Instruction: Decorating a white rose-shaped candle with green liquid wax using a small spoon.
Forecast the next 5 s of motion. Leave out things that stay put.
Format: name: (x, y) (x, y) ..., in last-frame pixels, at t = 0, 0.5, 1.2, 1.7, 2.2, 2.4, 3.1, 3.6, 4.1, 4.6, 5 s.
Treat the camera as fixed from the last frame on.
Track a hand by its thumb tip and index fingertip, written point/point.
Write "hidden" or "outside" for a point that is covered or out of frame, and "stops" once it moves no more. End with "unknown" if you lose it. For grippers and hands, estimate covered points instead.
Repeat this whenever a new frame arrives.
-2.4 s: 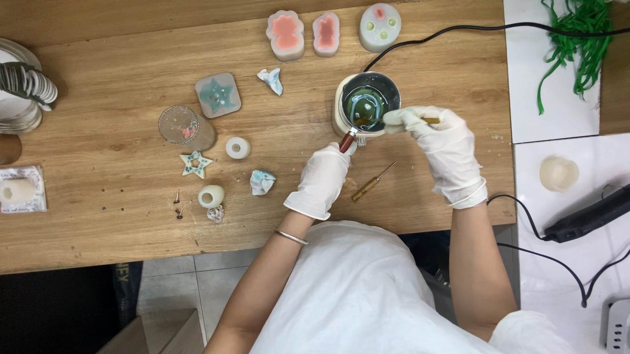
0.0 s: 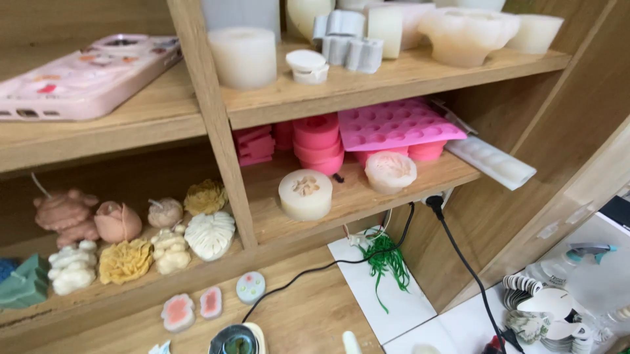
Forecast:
white rose-shaped silicone mold: (391, 171) (391, 171) (391, 171) hidden hidden hidden outside outside outside outside (223, 330)

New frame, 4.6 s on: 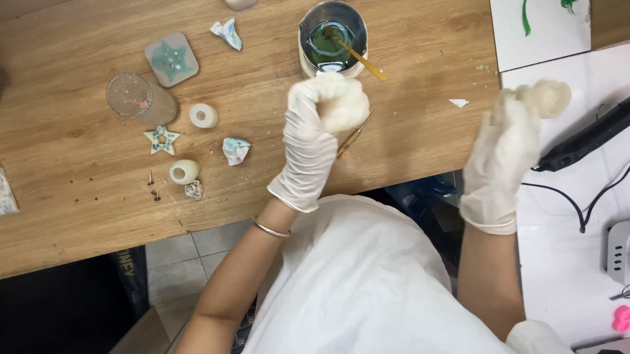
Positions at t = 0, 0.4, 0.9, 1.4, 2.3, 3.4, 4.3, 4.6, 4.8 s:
white rose-shaped silicone mold: (344, 110) outside outside (342, 48) (351, 47) (349, 43) (348, 51) (303, 40) (338, 29)
left hand: (345, 103)/(341, 91) outside outside (329, 7)/(320, 13) (301, 24)/(322, 31) outside/(312, 11) (295, 11)/outside (289, 21)/(302, 12) (299, 1)/outside
right hand: (509, 98)/(509, 85) outside outside (359, 15)/(355, 5) (348, 62)/(354, 23) (379, 40)/(369, 22) outside outside/(344, 1) outside

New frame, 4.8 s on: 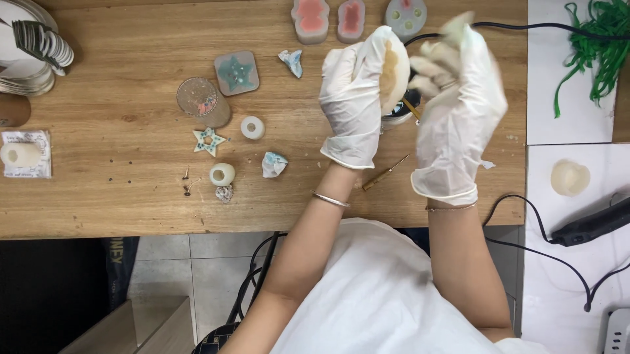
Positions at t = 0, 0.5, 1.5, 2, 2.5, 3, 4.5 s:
white rose-shaped silicone mold: (392, 73) (400, 79) (415, 85) (427, 91) (386, 83) (391, 88) (359, 89)
left hand: (372, 46)/(372, 46) (359, 26)/(365, 24) (380, 47)/(412, 48) (399, 45)/(439, 49) (352, 45)/(380, 47) (358, 55)/(379, 46) (354, 61)/(344, 28)
right hand: (482, 39)/(469, 27) (423, 80)/(420, 65) (433, 77)/(430, 57) (438, 58)/(424, 51) (425, 63)/(427, 67) (412, 89)/(409, 83) (353, 146)/(378, 119)

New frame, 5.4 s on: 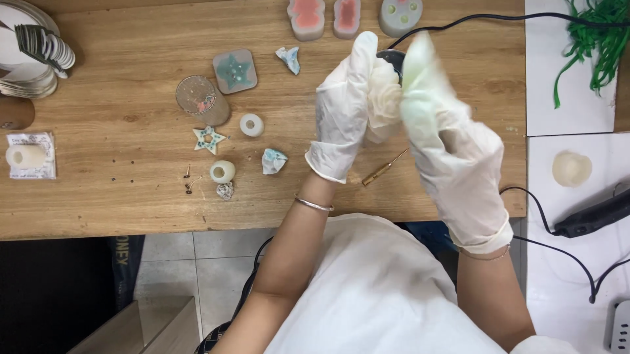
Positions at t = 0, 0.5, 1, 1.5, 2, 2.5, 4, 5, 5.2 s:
small metal pot with wooden handle: (392, 62) (392, 62) (392, 62) (403, 21) (410, 29) (397, 29) (313, 142) (321, 142) (322, 143)
small gold spoon: hidden (409, 96) (409, 96) (415, 69) (427, 68) (443, 67) (395, 143) (393, 143) (397, 140)
white rose-shaped silicone mold: (384, 96) (377, 178) (352, 177) (363, 177) stops
left hand: (363, 49)/(381, 66) (362, 155)/(372, 128) (342, 170)/(329, 177) (362, 104)/(364, 121) (380, 115)/(379, 143) (366, 120)/(365, 145) (336, 177)/(337, 182) (337, 178)/(333, 187) (335, 185)/(338, 178)
right hand: (426, 126)/(417, 129) (402, 175)/(390, 164) (407, 135)/(453, 80) (402, 69)/(412, 66) (409, 78)/(416, 75) (455, 71)/(452, 63) (429, 132)/(408, 130) (436, 131)/(412, 130) (441, 129)/(417, 128)

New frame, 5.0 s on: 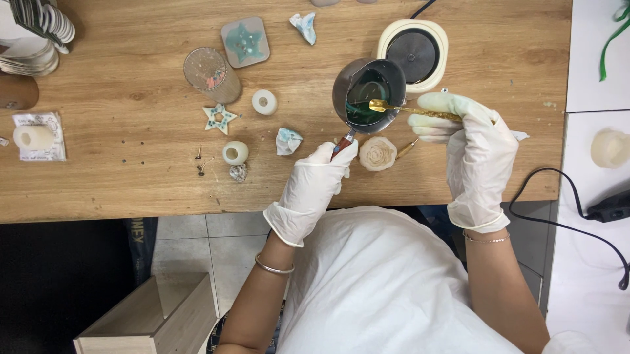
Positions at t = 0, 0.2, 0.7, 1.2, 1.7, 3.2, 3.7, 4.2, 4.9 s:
small metal pot with wooden handle: (368, 95) (368, 95) (369, 96) (370, 97) (373, 97) (375, 99) (372, 104) (360, 116) (363, 121)
small gold spoon: (419, 112) (424, 109) (423, 111) (424, 112) (426, 111) (424, 118) (422, 121) (427, 149) (426, 163)
left hand: (353, 154)/(348, 163) (352, 161)/(354, 153) (354, 158)/(349, 162) (352, 163)/(355, 155) (354, 162)/(353, 158) (354, 165)/(355, 158) (357, 157)/(348, 169) (348, 162)/(342, 178) (349, 166)/(343, 182)
right hand: (469, 99)/(440, 98) (476, 96)/(446, 96) (475, 99)/(444, 97) (474, 99)/(443, 100) (474, 99)/(445, 100) (471, 104)/(442, 108) (472, 111)/(448, 108) (472, 141)/(449, 138) (449, 167)/(439, 162)

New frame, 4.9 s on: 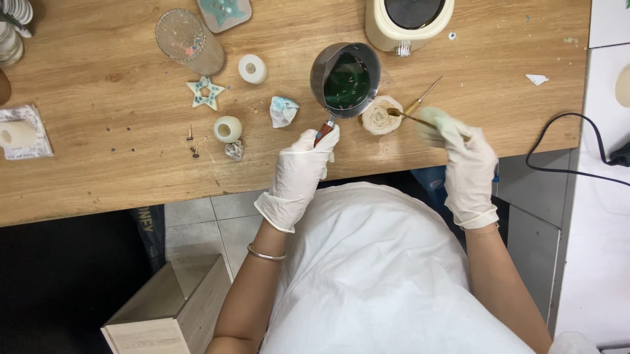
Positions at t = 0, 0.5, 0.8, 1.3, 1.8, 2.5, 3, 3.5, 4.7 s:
small metal pot with wooden handle: (345, 80) (355, 81) (360, 86) (365, 87) (334, 89) (340, 85) (353, 79) (352, 81) (344, 74)
small gold spoon: (421, 121) (418, 101) (396, 94) (405, 99) (419, 114) (416, 103) (392, 86) (406, 93) (393, 83)
left hand: (336, 132)/(333, 150) (342, 137)/(334, 154) (347, 144)/(337, 158) (352, 143)/(344, 159) (329, 139)/(326, 155) (333, 137)/(329, 154) (343, 135)/(333, 152) (343, 133)/(334, 151) (334, 130)/(326, 145)
right hand: (447, 123)/(435, 119) (473, 99)/(438, 88) (451, 87)/(418, 82) (456, 91)/(423, 86) (464, 108)/(436, 103) (464, 99)/(436, 91) (440, 72)/(411, 72) (455, 83)/(422, 80) (443, 72)/(411, 69)

